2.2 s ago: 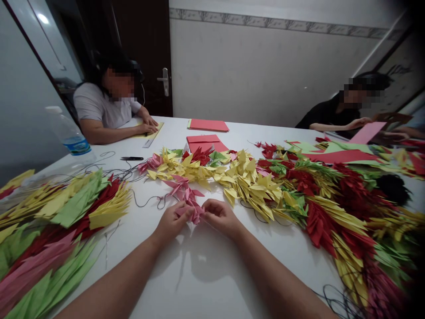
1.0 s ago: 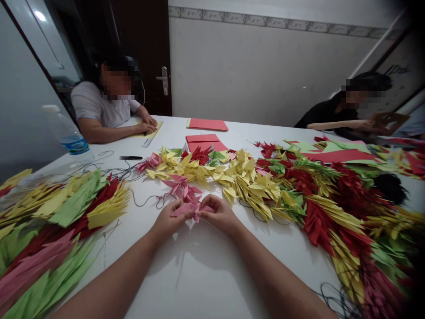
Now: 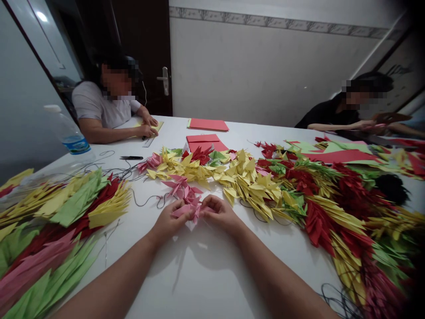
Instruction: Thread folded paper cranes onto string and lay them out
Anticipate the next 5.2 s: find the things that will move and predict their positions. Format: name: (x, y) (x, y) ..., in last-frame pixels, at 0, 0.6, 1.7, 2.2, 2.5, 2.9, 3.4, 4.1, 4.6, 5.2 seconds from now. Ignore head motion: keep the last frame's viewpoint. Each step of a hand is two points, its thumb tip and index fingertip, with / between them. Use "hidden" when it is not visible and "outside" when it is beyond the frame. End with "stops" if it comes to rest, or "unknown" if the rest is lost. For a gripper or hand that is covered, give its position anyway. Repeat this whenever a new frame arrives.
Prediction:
string of pink paper cranes: (187, 199) (185, 198) (203, 221) (194, 174) (198, 169) (218, 212) (204, 243) (198, 237) (198, 241) (193, 240)
left hand: (194, 210)/(182, 216) (189, 206)/(182, 213) (167, 195)/(168, 193) (189, 237)/(192, 196) (201, 247)/(206, 221) (161, 233)/(172, 223) (148, 243)/(159, 227) (148, 227)/(138, 241) (143, 240)/(145, 218) (144, 239)/(149, 232)
right hand: (200, 214)/(204, 208) (203, 236)/(206, 216) (238, 146)/(265, 167) outside/(276, 39) unknown

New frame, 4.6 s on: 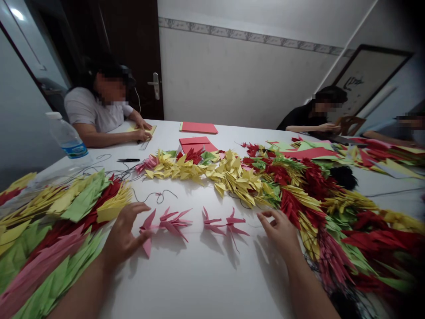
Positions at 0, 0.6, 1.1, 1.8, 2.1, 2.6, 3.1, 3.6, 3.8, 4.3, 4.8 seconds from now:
left hand: (151, 225)/(150, 209) (149, 228)/(153, 223) (148, 221)/(154, 222) (154, 224)/(154, 207) (166, 227)/(170, 216) (161, 222)/(166, 219) (168, 229)/(169, 218) (192, 229)/(190, 223) (185, 225)/(186, 222) (188, 223)/(185, 222) (192, 232)/(188, 218)
right hand: (259, 212)/(261, 217) (167, 227)/(167, 214) (176, 224)/(173, 219) (170, 228)/(169, 219) (170, 230)/(170, 219) (186, 228)/(183, 212) (213, 228)/(209, 218) (212, 227)/(207, 228) (215, 225)/(211, 230) (221, 227)/(216, 230) (228, 232)/(226, 217)

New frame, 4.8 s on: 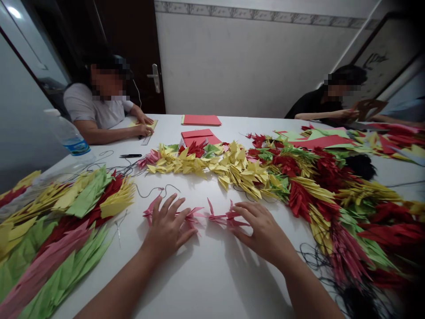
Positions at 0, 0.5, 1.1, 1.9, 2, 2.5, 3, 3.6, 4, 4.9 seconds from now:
string of pink paper cranes: (197, 217) (198, 217) (199, 217) (200, 217) (201, 217) (200, 216) (204, 216) (209, 215) (209, 214) (202, 214)
left hand: (195, 227)/(191, 213) (187, 223)/(189, 216) (186, 222)/(188, 215) (180, 222)/(184, 211) (177, 220)/(180, 209) (149, 202)/(151, 199) (160, 206)/(157, 204) (168, 217)/(167, 205) (164, 211)/(164, 214) (151, 211)/(152, 212)
right hand: (232, 226)/(230, 211) (248, 221)/(246, 222) (252, 213)/(245, 210) (250, 209)/(243, 203) (245, 212)/(241, 207) (249, 211)/(250, 213) (260, 209)/(260, 206) (261, 208)/(263, 210) (262, 213)/(264, 215) (282, 207)/(288, 219)

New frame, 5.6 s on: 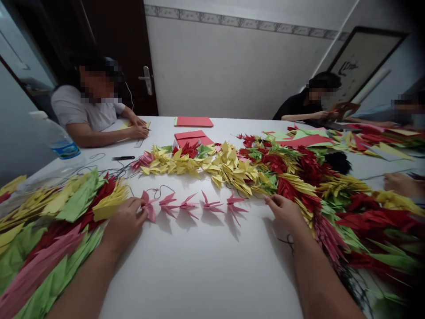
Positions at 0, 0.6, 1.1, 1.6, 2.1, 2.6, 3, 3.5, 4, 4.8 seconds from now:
string of pink paper cranes: (191, 206) (191, 200) (189, 197) stops
left hand: (146, 208)/(146, 207) (148, 199)/(147, 198) (142, 202)/(147, 198) (146, 200)/(146, 194) (145, 200)/(145, 192) (150, 201)/(145, 186) (148, 201)/(145, 185) (146, 208)/(139, 188) (150, 208)/(140, 198) (167, 205)/(156, 190)
right hand: (264, 197)/(267, 204) (266, 191)/(266, 197) (258, 193)/(260, 198) (257, 194)/(258, 199) (255, 193)/(256, 199) (254, 194)/(254, 200) stops

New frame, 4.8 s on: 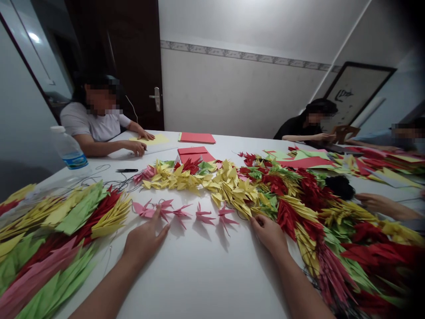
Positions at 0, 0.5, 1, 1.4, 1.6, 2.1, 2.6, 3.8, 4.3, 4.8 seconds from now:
left hand: (165, 223)/(155, 206) (184, 228)/(176, 207) (203, 236)/(194, 210) (214, 231)/(204, 206) (230, 236)/(219, 209) (234, 239)/(225, 212) (149, 228)/(133, 209) (167, 219)/(159, 203) (181, 223)/(175, 204) (198, 230)/(193, 206)

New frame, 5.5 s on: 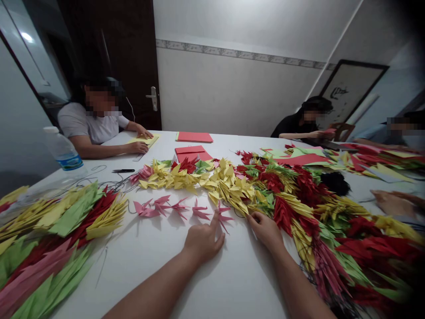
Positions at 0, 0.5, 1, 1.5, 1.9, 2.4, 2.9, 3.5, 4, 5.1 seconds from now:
left hand: (221, 234)/(216, 209) (221, 245)/(222, 220) (139, 230)/(133, 212) (146, 223)/(136, 208) (163, 221)/(154, 202) (182, 222)/(174, 203) (204, 232)/(196, 209) (230, 231)/(222, 207) (203, 229)/(198, 213) (148, 211)/(148, 207)

